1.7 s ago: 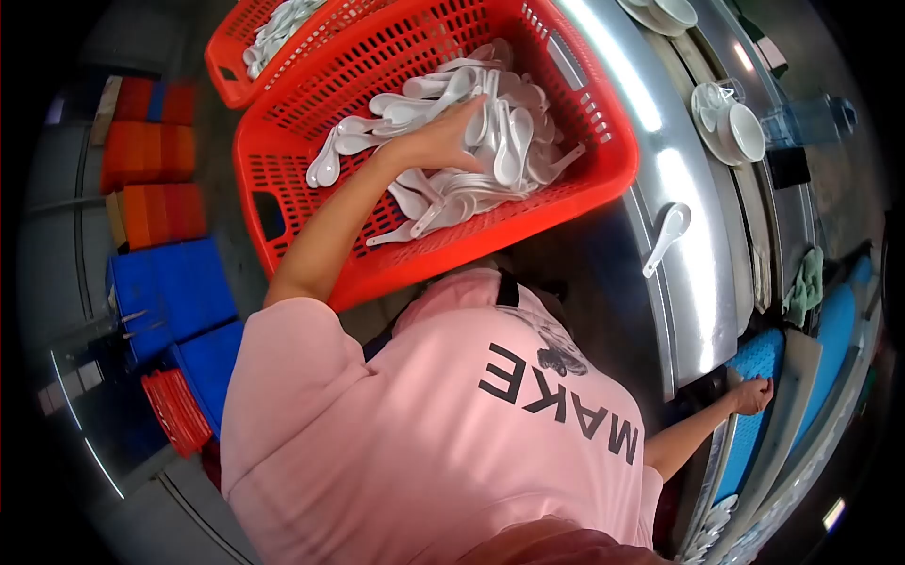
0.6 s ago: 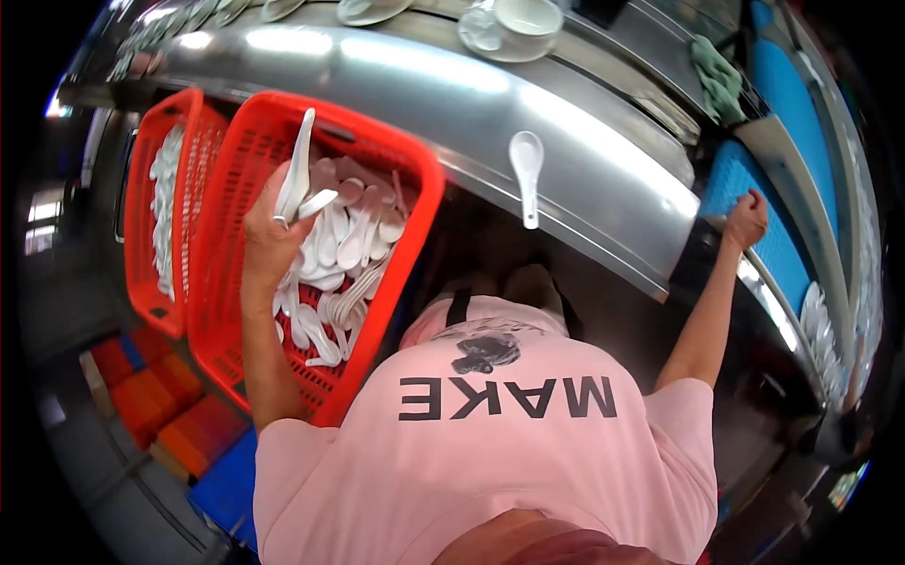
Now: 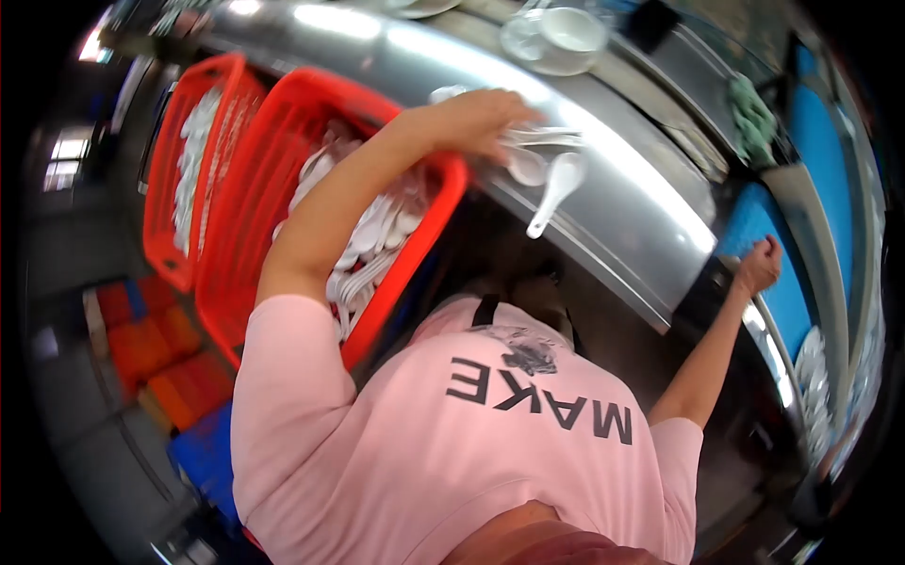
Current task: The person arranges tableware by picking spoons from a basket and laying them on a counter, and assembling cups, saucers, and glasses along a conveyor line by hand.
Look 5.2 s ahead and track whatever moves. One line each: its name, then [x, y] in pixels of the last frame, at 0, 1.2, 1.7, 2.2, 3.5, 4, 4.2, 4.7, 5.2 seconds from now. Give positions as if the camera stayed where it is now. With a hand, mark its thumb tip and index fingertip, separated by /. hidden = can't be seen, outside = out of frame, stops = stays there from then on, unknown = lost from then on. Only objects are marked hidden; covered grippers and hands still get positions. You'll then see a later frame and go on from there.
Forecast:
bunch of white spoons: [520, 141] [487, 137] stops
bunch of white spoons: hidden [277, 203] [616, 203] [594, 205] stops
cup, saucer and glass set: hidden hidden hidden hidden [773, 259] [655, 115] stops
left hand: [504, 146]/[543, 122] [286, 219]/[271, 200] [612, 193]/[618, 193] [317, 130]/[310, 132] [380, 211]/[349, 167] [402, 217]/[379, 184] [393, 207]/[371, 180] [408, 196]/[399, 174] [398, 202]/[390, 181]
right hand: [768, 244]/[768, 235] [769, 242]/[769, 236] [771, 245]/[770, 237] [771, 245]/[770, 239] [786, 282]/[795, 271] [696, 121]/[693, 100] [712, 133]/[706, 119] [649, 281]/[651, 261] [635, 260]/[642, 241]

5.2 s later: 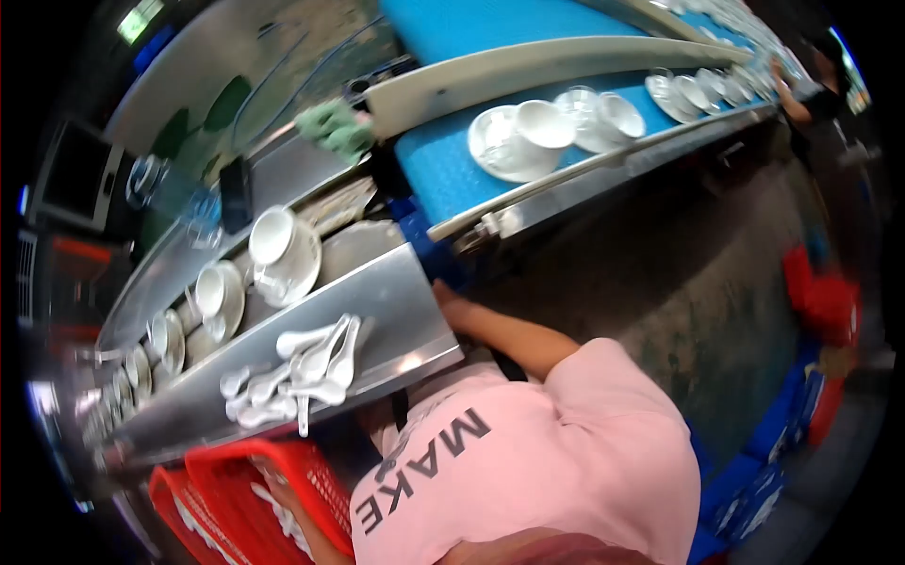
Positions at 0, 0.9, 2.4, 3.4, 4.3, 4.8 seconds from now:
cup, saucer and glass set: [600, 119] [466, 158] [358, 198] [120, 363] stops
cup, saucer and glass set: hidden [565, 121] [565, 121] [282, 249] [178, 323] [178, 323]
white saucer: hidden hidden hidden [495, 139] [498, 143] [302, 249]
white bowl with cup: hidden hidden hidden [521, 119] [535, 126] [341, 204]
left hand: [288, 464]/[274, 458] [205, 406]/[197, 384] [199, 374]/[201, 371] [191, 351]/[193, 352] [173, 372]/[161, 352] [193, 357]/[192, 353]
right hand: [416, 316]/[406, 299] [510, 150]/[527, 128] [508, 145]/[513, 129] [339, 200]/[334, 185] [566, 133]/[567, 110] [393, 178]/[385, 157]

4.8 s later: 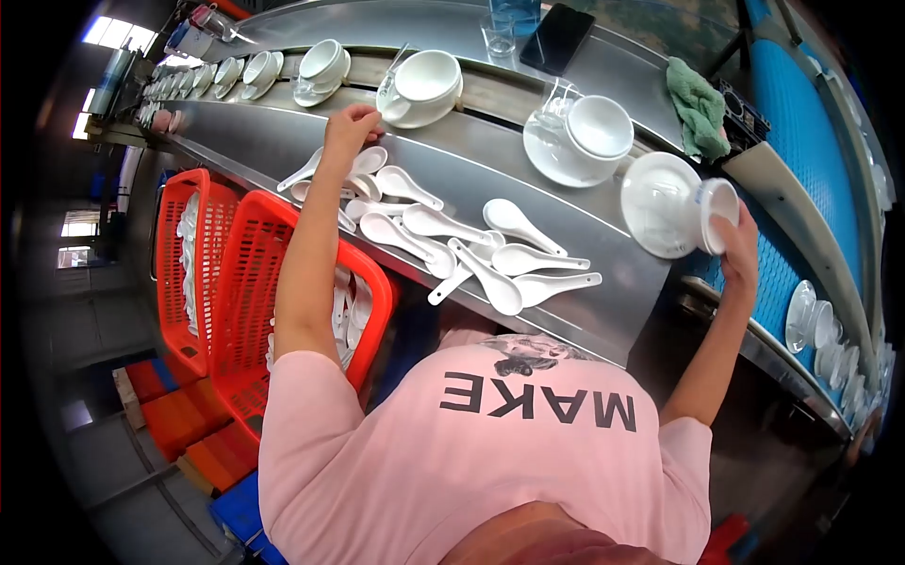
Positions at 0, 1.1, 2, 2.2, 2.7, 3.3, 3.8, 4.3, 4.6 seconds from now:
white saucer: [660, 205] [311, 68] stops
white bowl with cup: [711, 216] [554, 98] [554, 98] [554, 98] [554, 98] [554, 98] [462, 70] [405, 61] [376, 65]
clear drinking glass: hidden [620, 140] [504, 58] [506, 88] [282, 57] stops
cup, saucer and glass set: [809, 318] [792, 297] [645, 171] [621, 155] [616, 144] [577, 124] [484, 87] stops
cup, saucer and glass set: hidden hidden [811, 297] [811, 297] [811, 297] [811, 297] [811, 297] [762, 268] [747, 248]
white ceramic spoon: hidden [365, 148] [504, 72] [486, 72] [509, 178] [424, 99] hidden hidden hidden
left hand: [376, 120]/[376, 116] [369, 150]/[354, 148] [494, 79]/[498, 86] [480, 74]/[488, 81] [496, 166]/[494, 162] [414, 95]/[406, 94] [449, 68]/[437, 72] [386, 70]/[378, 75] [353, 71]/[343, 73]
right hand: [715, 218]/[719, 193] [800, 315]/[800, 317] [669, 194]/[675, 176] [656, 179]/[662, 163] [654, 171]/[655, 151] [620, 141]/[618, 122] [620, 131]/[619, 116] [774, 297]/[779, 291] [765, 283]/[775, 270]

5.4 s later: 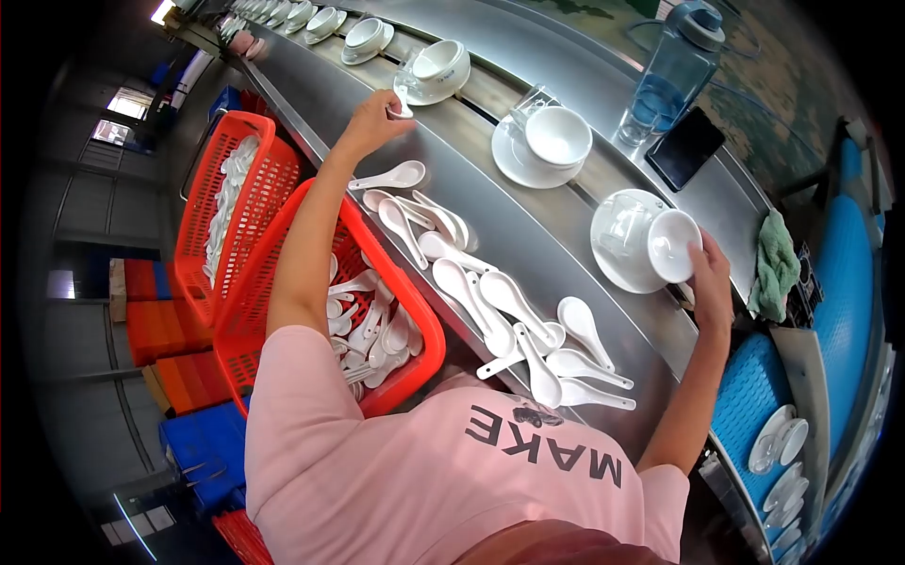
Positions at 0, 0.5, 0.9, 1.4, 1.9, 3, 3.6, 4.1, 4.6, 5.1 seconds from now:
cup, saucer and glass set: [643, 240] [418, 89] stops
cup, saucer and glass set: [778, 438] [773, 429] [774, 415] [743, 391] [652, 252] [486, 112] stops
cup, saucer and glass set: hidden hidden hidden [780, 465] [780, 465] [771, 435] [712, 307] [613, 220] stops
cup, saucer and glass set: hidden hidden hidden hidden hidden hidden [767, 461] [767, 461] [766, 436] [726, 340]
white ceramic spoon: [392, 177] [392, 177] [383, 156] [403, 113] hidden hidden hidden hidden hidden hidden
white ceramic spoon: hidden hidden hidden hidden [455, 227] [406, 133] hidden hidden hidden hidden
white ceramic spoon: hidden hidden hidden hidden hidden [420, 215] [424, 218] [438, 156] [448, 99] hidden
white ceramic spoon: hidden hidden hidden hidden hidden hidden hidden [401, 197] [401, 197] [465, 190]
left hand: [404, 120]/[396, 112] [395, 103]/[396, 89] [379, 144]/[389, 129] [386, 107]/[382, 108] [445, 220]/[462, 206] [387, 123]/[385, 122] [435, 213]/[443, 201] [419, 156]/[426, 145] [428, 136]/[430, 130] [450, 184]/[451, 178]
right hand: [696, 248]/[696, 232] [775, 456]/[769, 455] [796, 435]/[792, 428] [763, 407]/[772, 390] [688, 250]/[688, 227] [773, 452]/[771, 450] [742, 320]/[748, 302] [748, 278]/[746, 268] [774, 447]/[779, 443] [754, 356]/[762, 340]

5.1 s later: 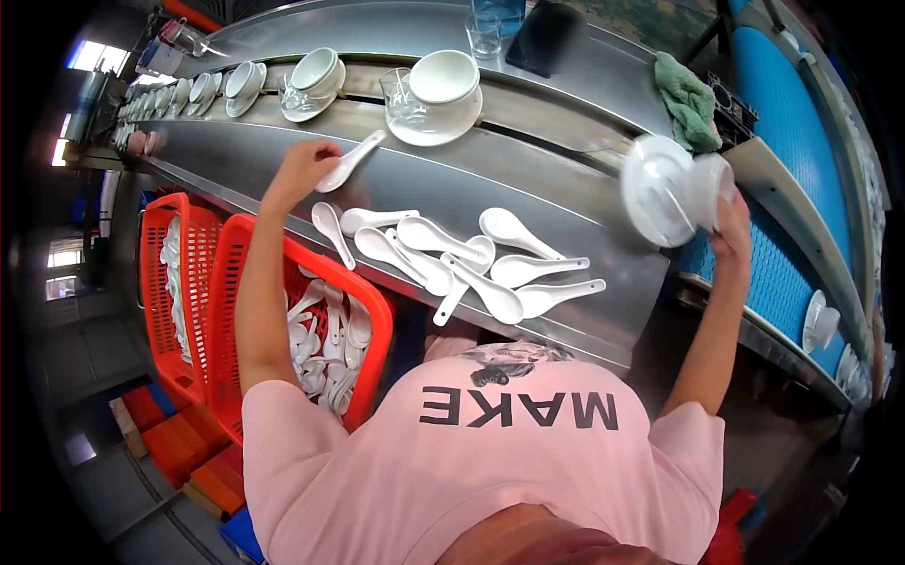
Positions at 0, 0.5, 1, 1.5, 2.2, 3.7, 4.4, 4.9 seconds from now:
cup, saucer and glass set: [674, 191] [533, 132] [465, 105] [465, 105] [414, 90] [314, 86] hidden hidden
cup, saucer and glass set: [819, 322] [819, 322] [815, 307] [798, 294] [559, 135] [385, 91] stops
white ceramic spoon: [332, 232] [332, 232] [307, 182] [440, 156] hidden hidden hidden hidden
left hand: [335, 163]/[336, 159] [333, 191]/[346, 175] [287, 192]/[287, 189] [417, 167]/[414, 164] [424, 105]/[428, 81] [423, 146]/[403, 140] [311, 318]/[285, 300] [366, 307]/[333, 289]
right hand: [709, 189]/[710, 173] [583, 119]/[578, 100] [821, 291]/[829, 287] [806, 305]/[809, 301] [602, 125]/[597, 103] [621, 311]/[625, 307] [638, 322]/[633, 315] [757, 277]/[755, 263]

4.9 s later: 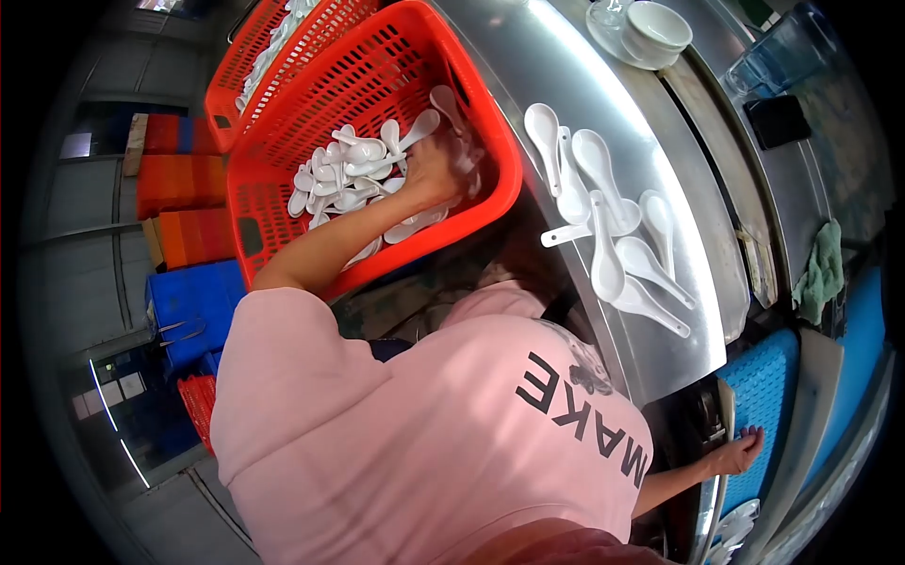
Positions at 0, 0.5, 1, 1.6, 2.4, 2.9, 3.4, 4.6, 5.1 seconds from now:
bunch of white spoons: [452, 162] [413, 112] [576, 87] [533, 71] stops
cup, saucer and glass set: [735, 523] [735, 523] [735, 523] [746, 495] [773, 342] [720, 161] stops
white ceramic spoon: hidden hidden hidden hidden hidden [396, 112] [650, 94] [730, 141] hidden
left hand: [474, 174]/[456, 134] [434, 132]/[425, 98] [562, 101]/[597, 89] [313, 180]/[298, 175] [393, 110]/[369, 116] [398, 133]/[399, 127] [641, 115]/[644, 108] [708, 182]/[713, 152] [682, 143]/[722, 105]
right hand: [756, 438]/[762, 428] [756, 434]/[761, 425] [743, 492]/[753, 486] [767, 467]/[772, 468] [787, 384]/[795, 370] [756, 177]/[758, 165] [740, 397]/[737, 383] [659, 335]/[666, 327] [725, 438]/[736, 423]

